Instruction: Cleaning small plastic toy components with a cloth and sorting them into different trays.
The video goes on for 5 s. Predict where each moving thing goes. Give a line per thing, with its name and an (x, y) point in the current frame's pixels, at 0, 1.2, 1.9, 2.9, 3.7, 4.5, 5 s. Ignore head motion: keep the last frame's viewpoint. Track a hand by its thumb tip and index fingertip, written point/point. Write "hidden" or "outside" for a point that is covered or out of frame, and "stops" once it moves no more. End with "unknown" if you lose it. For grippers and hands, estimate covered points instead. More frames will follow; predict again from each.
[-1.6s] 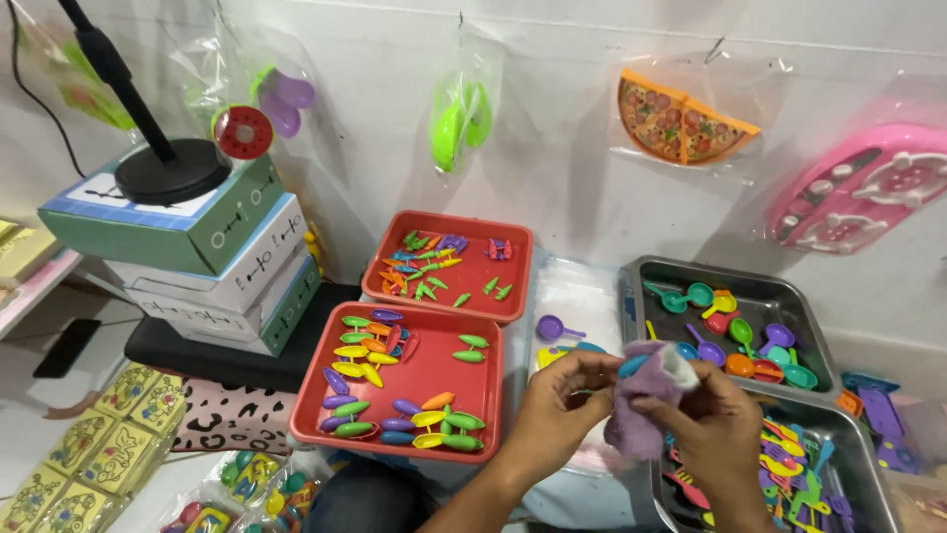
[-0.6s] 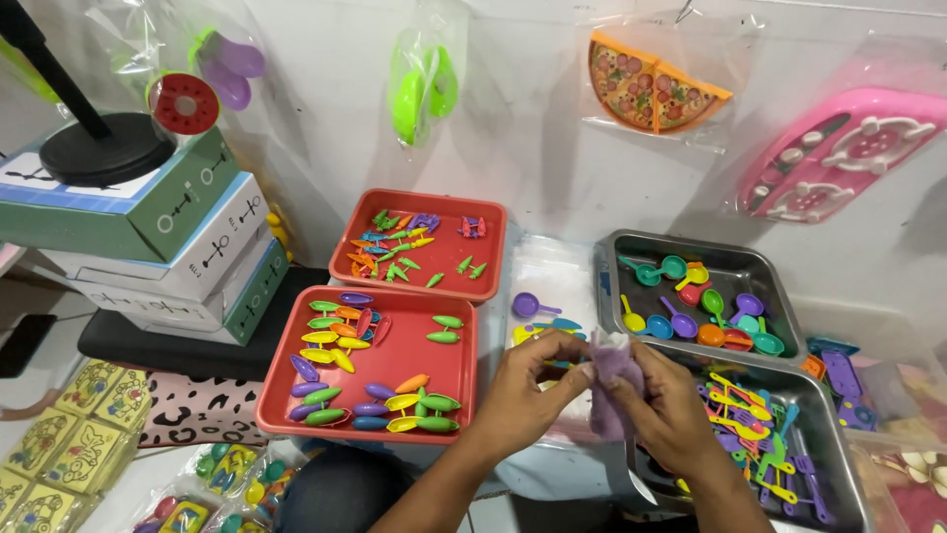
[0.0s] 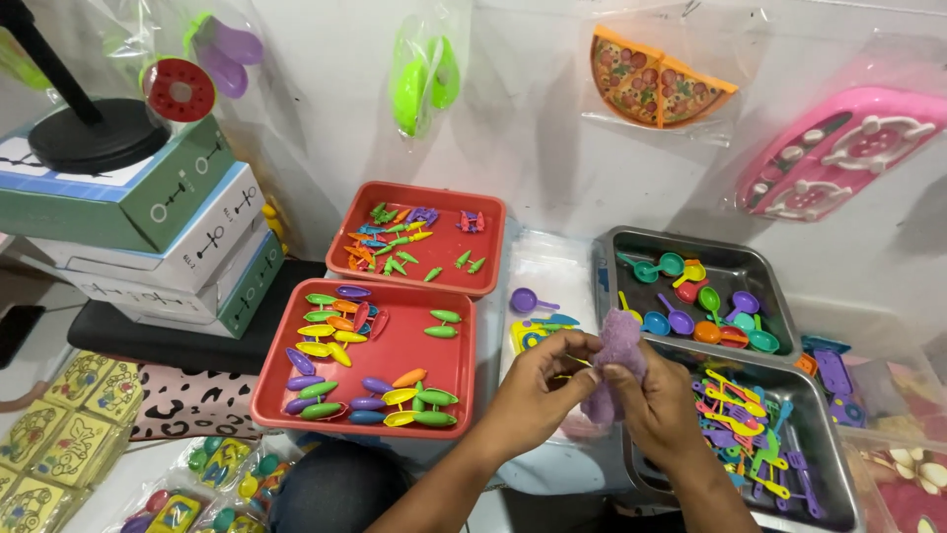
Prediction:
purple cleaning cloth: (616, 364) (671, 328) (659, 369) (587, 249) stops
clear plastic bag: hidden hidden hidden hidden (553, 394) (557, 389) (551, 372)
small blue toy piece: hidden (554, 326) hidden (540, 302) (540, 302) (540, 302) hidden
left hand: (591, 379)/(601, 350) (549, 341)/(556, 317) (664, 391)/(633, 315) (523, 388)/(518, 376) (513, 354)/(527, 344) (539, 360)/(541, 359) (546, 364)/(549, 360)
right hand: (607, 367)/(602, 367) (786, 310)/(675, 289) (669, 336)/(660, 328) (625, 238)/(676, 205) (565, 405)/(562, 385) (570, 358)/(564, 354) (556, 348)/(552, 336)

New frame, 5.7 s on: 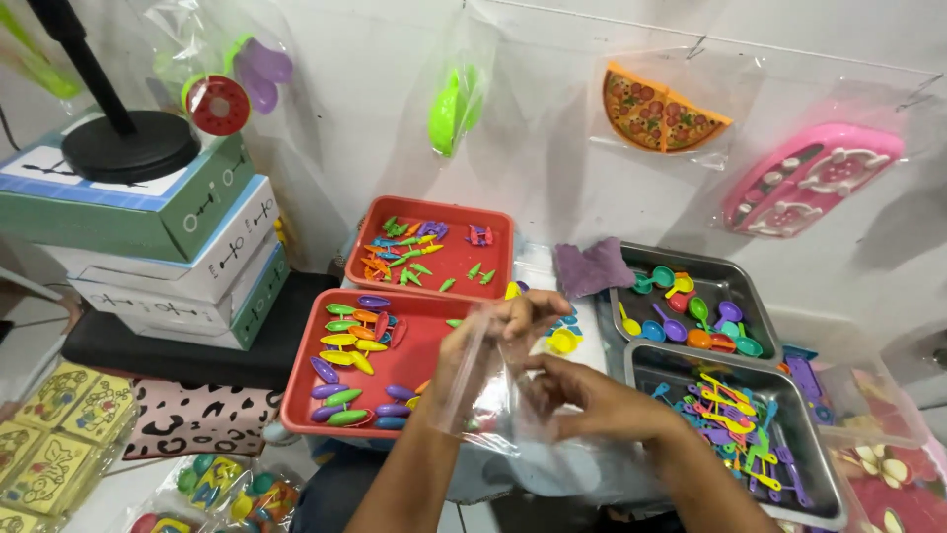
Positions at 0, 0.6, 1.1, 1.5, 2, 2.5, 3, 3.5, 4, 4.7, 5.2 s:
yellow toy stove: (513, 292) (513, 292) (513, 292) (513, 292) (542, 294) (689, 301) (775, 290) (769, 293) (767, 310) (742, 327) (743, 332)
clear plastic bag: (496, 385) (536, 342) (580, 377) (545, 332) (499, 331) (571, 383) (591, 401) (598, 407) (597, 403) (597, 393) (599, 393)
left hand: (500, 325)/(504, 339) (539, 315)/(547, 305) (585, 374)/(587, 366) (512, 294)/(518, 295) (496, 291)/(507, 288) (575, 364)/(583, 360) (607, 399)/(614, 392) (609, 407)/(614, 396) (604, 396)/(607, 388) stops
right hand: (550, 438)/(515, 383) (553, 398)/(562, 396) (579, 383)/(599, 343) (570, 354)/(584, 309) (541, 316)/(548, 275) (702, 332)/(688, 295) (679, 348)/(687, 316) (655, 353)/(657, 319) (652, 363)/(655, 344) (636, 361)/(636, 342) (637, 364)/(636, 349)

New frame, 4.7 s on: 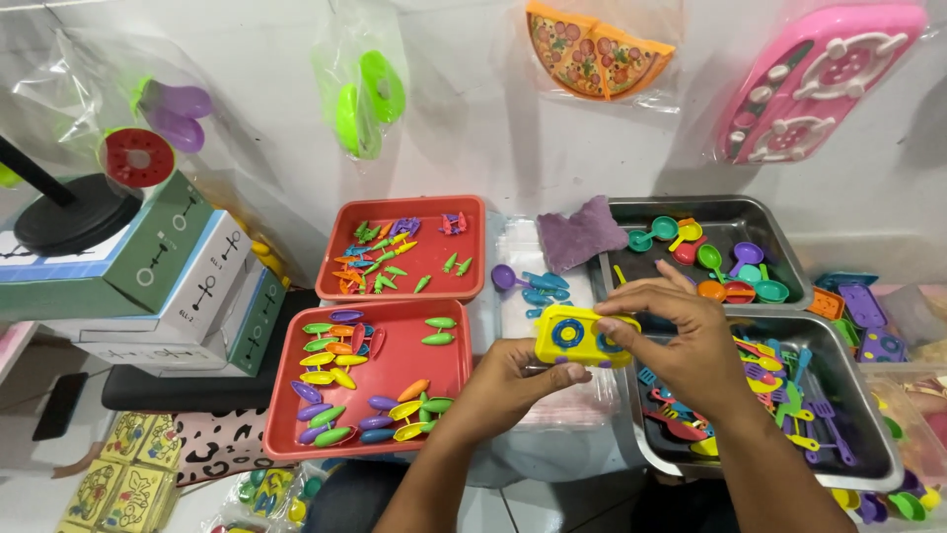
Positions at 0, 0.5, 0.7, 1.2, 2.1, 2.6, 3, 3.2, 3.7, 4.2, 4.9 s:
yellow toy stove: (583, 336) (583, 344) (583, 344) (573, 345) (557, 359) (560, 367) (548, 369) (551, 371) (554, 365) (564, 339) (553, 359)
clear plastic bag: (570, 373) (571, 373) (572, 372) (571, 366) (561, 365) (563, 369) (555, 366) (557, 368) (558, 362) (566, 330) (558, 342)
left hand: (577, 377)/(582, 368) (575, 382)/(586, 363) (573, 378)/(584, 361) (576, 369)/(579, 355) (563, 363)/(572, 323) (553, 344)/(566, 337) (540, 335)/(558, 312) (546, 335)/(559, 307) (532, 329)/(549, 317) (552, 341)/(560, 324) (548, 334)/(564, 327)
right hand: (602, 334)/(600, 314) (603, 338)/(599, 323) (598, 342)/(605, 281) (570, 373)/(581, 291) (567, 380)/(575, 341) (589, 343)/(594, 335) (584, 357)/(585, 338) (579, 351)/(578, 343) (584, 361)/(577, 323) (606, 323)/(595, 313) (598, 331)/(597, 322)

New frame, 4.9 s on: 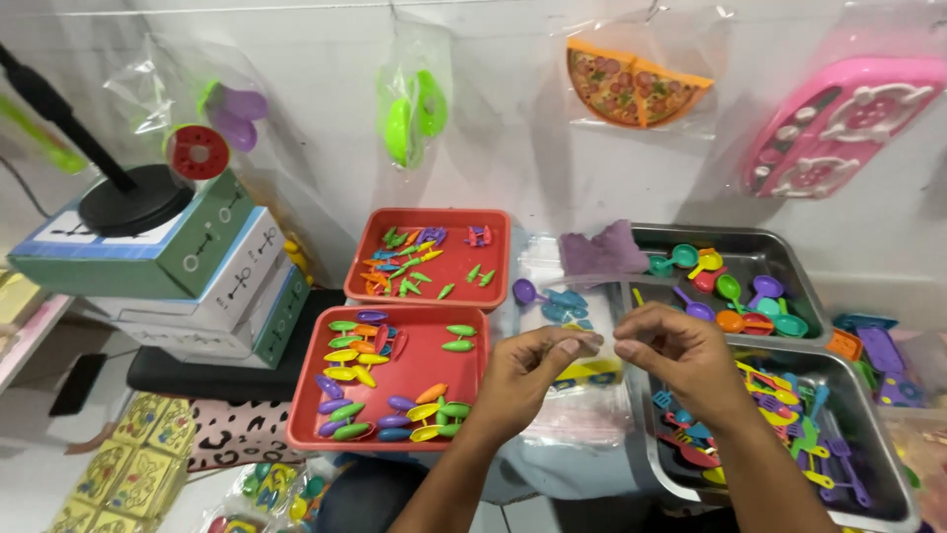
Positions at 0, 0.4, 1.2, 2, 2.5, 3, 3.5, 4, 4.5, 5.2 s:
yellow toy stove: (587, 370) (585, 374) (595, 379) (581, 388) (574, 378) (573, 414) (565, 427) (567, 431) (558, 431) (550, 420)
clear plastic bag: (583, 358) (583, 362) (595, 367) (586, 357) (582, 337) (568, 355) (564, 367) (563, 366) (554, 364) (551, 360)
left hand: (575, 349)/(591, 344) (578, 359)/(574, 310) (579, 346)/(591, 340) (572, 359)/(586, 348) (565, 343)/(578, 333) (548, 319)/(558, 301) (548, 322)/(557, 308) (509, 302)/(524, 291) (504, 303)/(500, 280) (531, 309)/(541, 295)
right hand: (623, 351)/(622, 342) (609, 363)/(606, 351) (646, 366)/(638, 349) (598, 409)/(590, 376) (595, 390)/(586, 374) (595, 418)/(579, 397) (594, 407)/(574, 384) (595, 402)/(591, 398) (580, 427)/(569, 407) (608, 298)/(604, 277)

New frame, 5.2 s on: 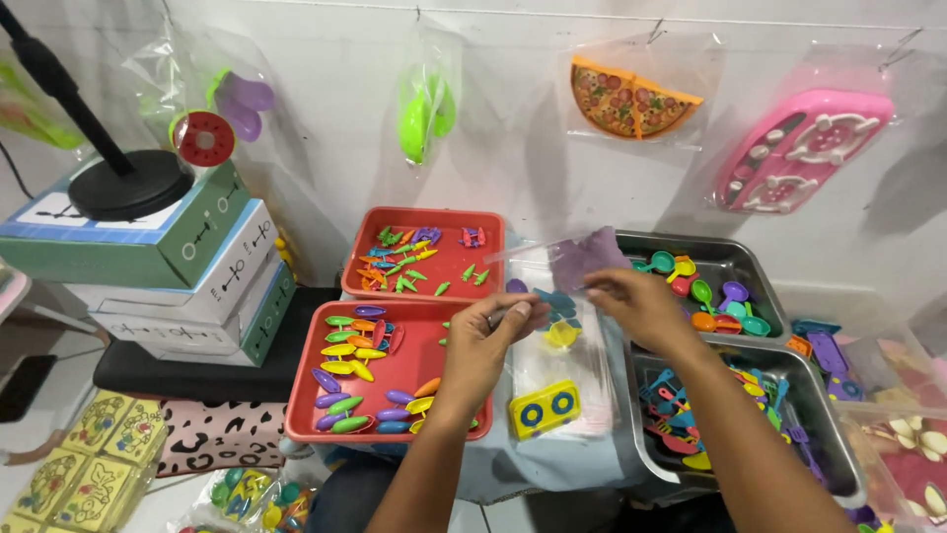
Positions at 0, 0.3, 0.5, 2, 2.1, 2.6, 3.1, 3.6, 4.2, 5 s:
yellow toy stove: (545, 409) (539, 400) (530, 395) (533, 390) (533, 386) (563, 380) (545, 389) (552, 387) (564, 458) (563, 454)
clear plastic bag: (545, 352) (537, 349) (525, 345) (529, 340) (532, 339) (571, 347) (551, 358) (556, 366) (567, 410) (565, 414)
blue toy utensil set: (558, 303) (558, 303) (547, 297) (590, 307) (594, 305) (581, 320) (572, 341) (657, 305) (668, 300) (624, 313)
left hand: (526, 305)/(535, 292) (520, 301)/(529, 291) (516, 295)/(525, 285) (509, 301)/(518, 283) (514, 308)/(519, 289) (577, 358)/(571, 315) (562, 349)/(559, 321) (562, 350)/(570, 335) (571, 359)/(577, 354) (585, 388)/(592, 378)
right hand: (591, 299)/(587, 280) (557, 310)/(548, 284) (558, 310)/(553, 290) (604, 321)/(613, 282) (610, 319)/(615, 294) (588, 335)/(583, 319) (598, 350)/(592, 328) (703, 320)/(712, 297) (707, 315)/(717, 289) (652, 317)/(656, 295)

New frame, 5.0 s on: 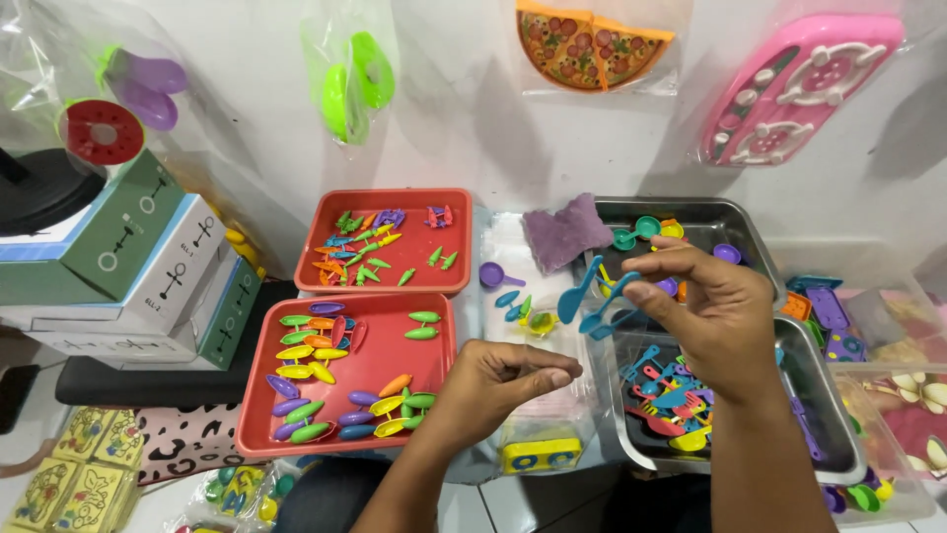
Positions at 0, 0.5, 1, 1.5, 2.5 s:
yellow toy stove: (540, 455) (544, 452) (540, 449) (525, 442) (541, 431)
clear plastic bag: (542, 410) (545, 409) (540, 406) (529, 397) (543, 380)
blue toy utensil set: (596, 301) (575, 337) (551, 348) (541, 339) (541, 323)
left hand: (562, 380)/(571, 368) (562, 375)/(567, 374) (544, 357)/(556, 347) (551, 358)/(551, 345) (543, 345)/(547, 331)
right hand: (633, 299)/(637, 274) (603, 330)/(601, 311) (580, 340)/(597, 240) (566, 335)/(562, 302) (564, 321)/(559, 258)

